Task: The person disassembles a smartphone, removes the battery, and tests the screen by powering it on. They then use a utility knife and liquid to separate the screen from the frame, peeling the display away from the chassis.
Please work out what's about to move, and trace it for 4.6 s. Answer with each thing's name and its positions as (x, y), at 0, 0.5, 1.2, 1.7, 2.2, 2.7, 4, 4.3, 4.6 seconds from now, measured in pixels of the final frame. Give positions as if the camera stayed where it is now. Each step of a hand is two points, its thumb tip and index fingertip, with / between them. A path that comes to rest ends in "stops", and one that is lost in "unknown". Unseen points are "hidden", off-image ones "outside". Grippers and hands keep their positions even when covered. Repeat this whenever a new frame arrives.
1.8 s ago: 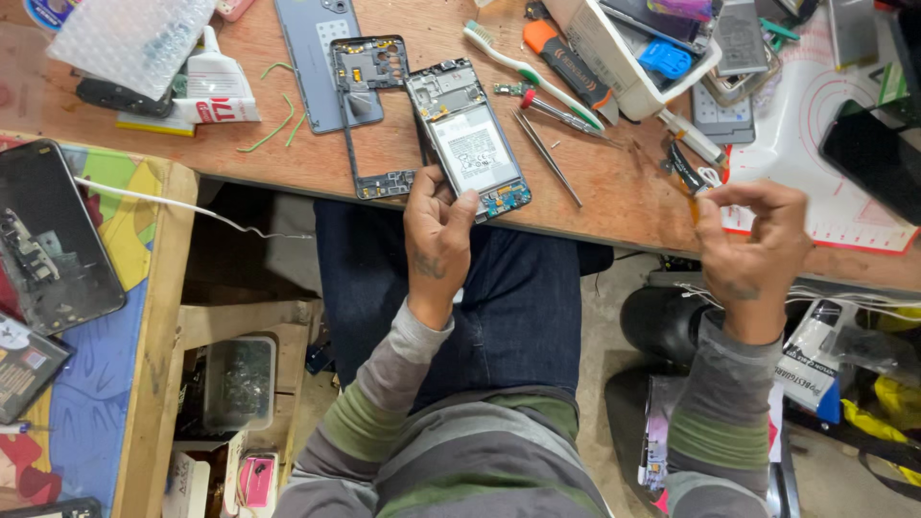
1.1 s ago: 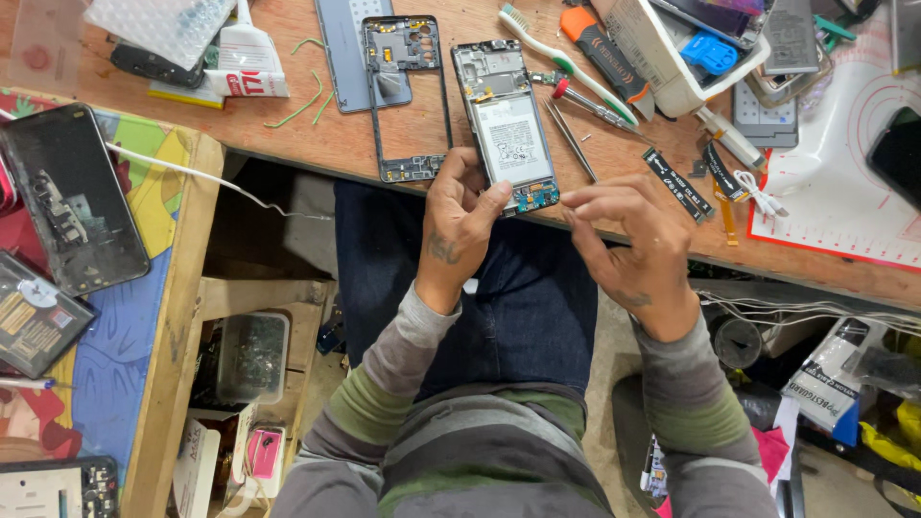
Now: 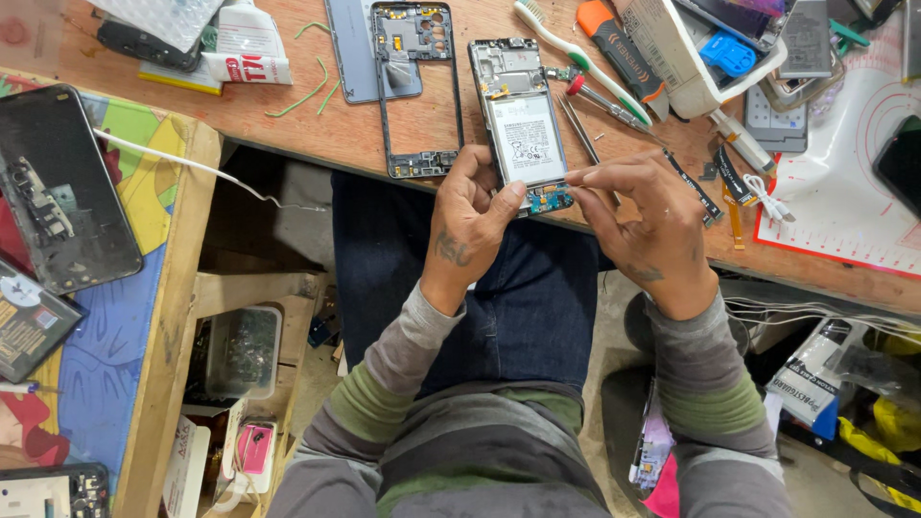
right hand: (575, 189)/(596, 176) (565, 194)/(573, 179) (559, 205)/(567, 190) (560, 198)/(570, 182) (564, 187)/(591, 160) (576, 216)/(607, 172) (542, 217)/(569, 169) (545, 215)/(555, 170) (548, 214)/(538, 182)

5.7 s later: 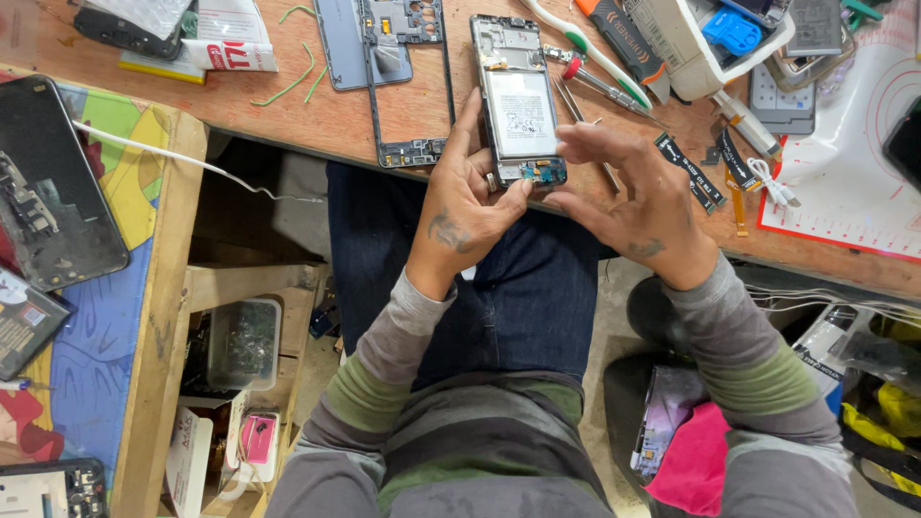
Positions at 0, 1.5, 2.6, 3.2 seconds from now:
red-capped precision screwdriver: (606, 89) (603, 77) (615, 124) (618, 124)
right hand: (547, 196)/(579, 123) (608, 88)/(616, 85) (590, 124)/(653, 68) (593, 119)/(633, 52)

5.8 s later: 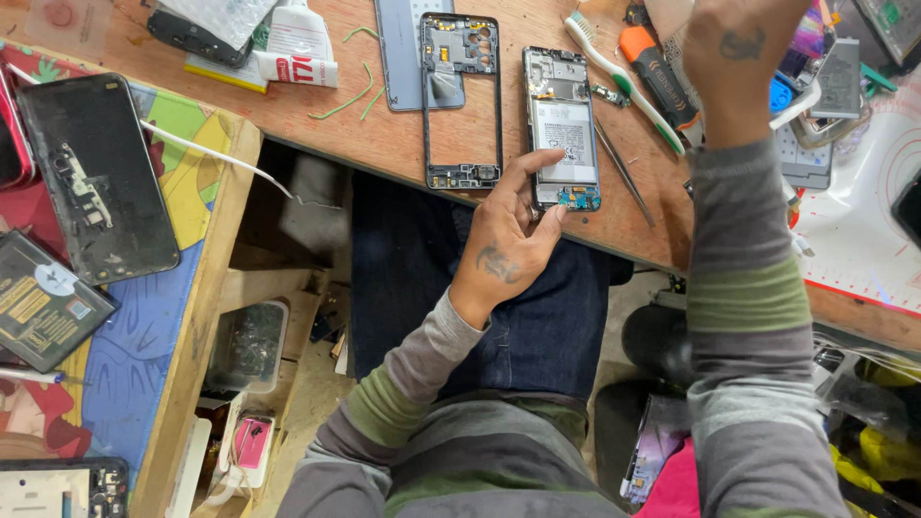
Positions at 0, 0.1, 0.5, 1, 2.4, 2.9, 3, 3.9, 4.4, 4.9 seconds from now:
red-capped precision screwdriver: hidden hidden (663, 168) (682, 169) stops
metal tweezers: (622, 168) (622, 168) (622, 168) (622, 168) (622, 168) (622, 168) (622, 168) (633, 166) (680, 185) (720, 241)
small blue circuit board: (577, 197) (578, 196) (581, 195) (584, 200) (581, 206) (580, 208) (579, 208) (581, 197) (576, 216) (615, 214)
left hand: (566, 210)/(562, 150) (565, 209)/(561, 149) (565, 205)/(558, 150) (571, 204)/(562, 153) (566, 216)/(566, 151) (569, 219)/(561, 133) (570, 219)/(560, 133) (570, 211)/(532, 136) (552, 225)/(545, 158) (573, 177)/(551, 132)

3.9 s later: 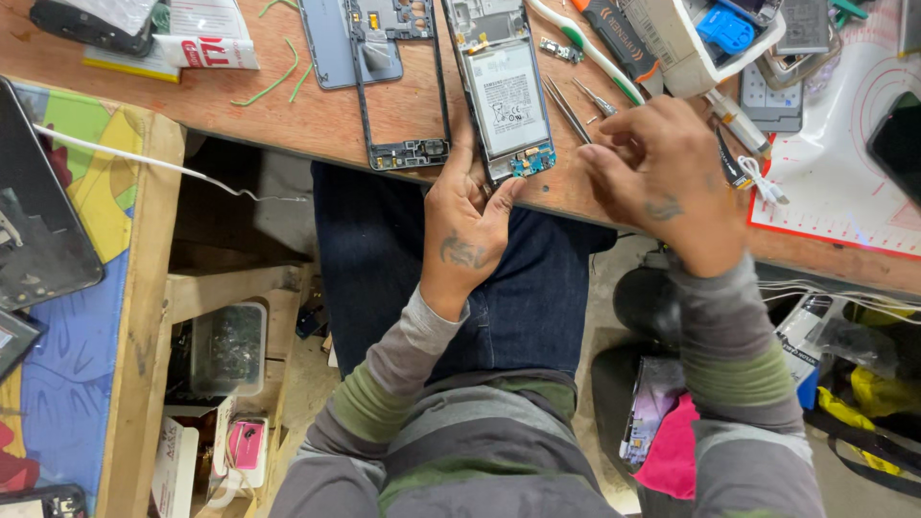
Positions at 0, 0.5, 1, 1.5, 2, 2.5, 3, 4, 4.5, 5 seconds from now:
opened smartphone chassis with battery: (501, 82) (506, 93) (507, 104) (486, 118) (487, 121) (482, 124) (476, 126) (481, 131) (487, 135) (479, 134)
metal tweezers: (577, 122) (621, 135) (662, 190) (627, 221) (619, 213) (576, 226) (562, 227) (622, 219) (624, 200) (570, 228)
small blue circuit board: (532, 163) (530, 183) (568, 176) (568, 142) (566, 144) (556, 137) (556, 134) (563, 142) (564, 144) (554, 136)
left hand: (523, 178)/(474, 102) (506, 195)/(492, 125) (519, 141)/(493, 97) (517, 144)/(504, 126) (518, 152)/(512, 138) (514, 152)/(506, 143) (511, 148)/(513, 147) (513, 156)/(509, 144) (518, 164)/(506, 142) (513, 156)/(510, 146)
right hand: (591, 147)/(609, 130) (649, 177)/(628, 131) (678, 194)/(686, 154) (598, 201)/(612, 197) (588, 191)/(602, 190) (556, 200)/(571, 200) (542, 206)/(559, 209) (596, 196)/(596, 189) (590, 182)/(587, 178) (555, 198)/(560, 194)

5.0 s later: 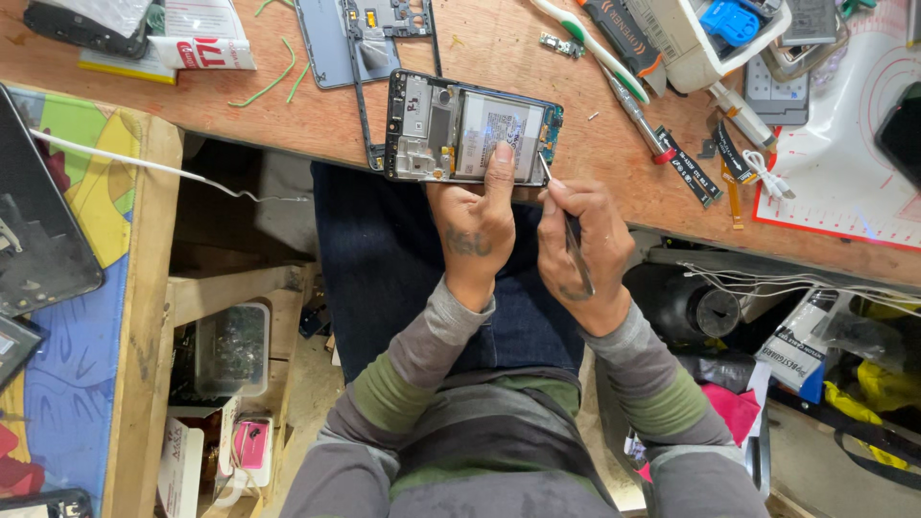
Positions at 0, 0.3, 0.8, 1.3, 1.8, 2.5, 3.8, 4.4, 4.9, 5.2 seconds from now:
opened smartphone chassis with battery: (473, 128) (469, 131) (469, 138) (469, 139) (468, 139) (471, 136) (491, 136) (480, 134) (497, 151) (477, 143)
metal tweezers: (567, 226) (556, 226) (557, 229) (558, 230) (563, 223) (622, 175) (640, 161) (653, 160) (656, 159) (659, 155)
small blue circuit board: (551, 129) (548, 126) (555, 130) (556, 129) (554, 128) (560, 135) (583, 148) (584, 154) (591, 145) (595, 143)
left hand: (508, 151)/(505, 140) (503, 150)/(495, 142) (505, 153)/(497, 147) (503, 154)/(502, 147) (501, 154)/(481, 141) (505, 159)/(486, 133) (526, 166)/(522, 152) (517, 170)/(501, 144) (530, 188)/(527, 134) (511, 189)/(502, 123)
right hand: (552, 193)/(557, 190) (543, 197)/(550, 190) (540, 203)/(552, 201) (543, 204)/(553, 203) (549, 201)/(562, 200) (556, 176)/(589, 153) (596, 170)/(619, 143) (598, 171)/(620, 148) (603, 156)/(618, 143) (604, 157)/(620, 140)

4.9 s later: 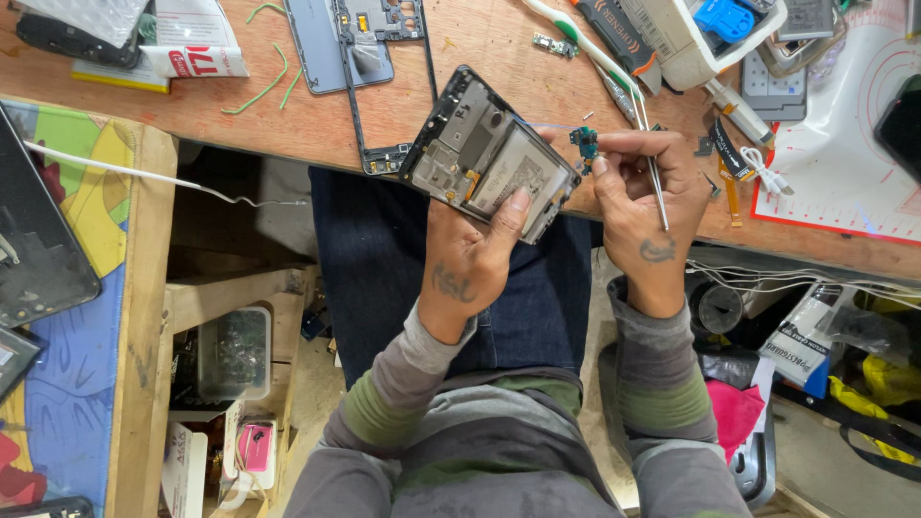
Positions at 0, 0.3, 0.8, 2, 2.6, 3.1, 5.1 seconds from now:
opened smartphone chassis with battery: (489, 154) (469, 146) (407, 157) (456, 136) (524, 134) (573, 131) (575, 138)
metal tweezers: (651, 158) (653, 155) (605, 135) (606, 129) (616, 117) stops
small blue circuit board: (584, 145) (589, 143) (535, 130) hidden (460, 120) (466, 135) hidden
left hand: (523, 190)/(519, 136) (503, 191)/(493, 125) (435, 189)/(403, 142) (468, 158)/(452, 109) (535, 180)/(519, 110) (458, 148)/(453, 113) unknown
right hand: (598, 156)/(613, 143) (600, 157)/(615, 140) (552, 144)/(565, 119) (625, 139)/(601, 107) (516, 243)/(573, 159) (577, 204)/(632, 139) (573, 203)/(647, 138)

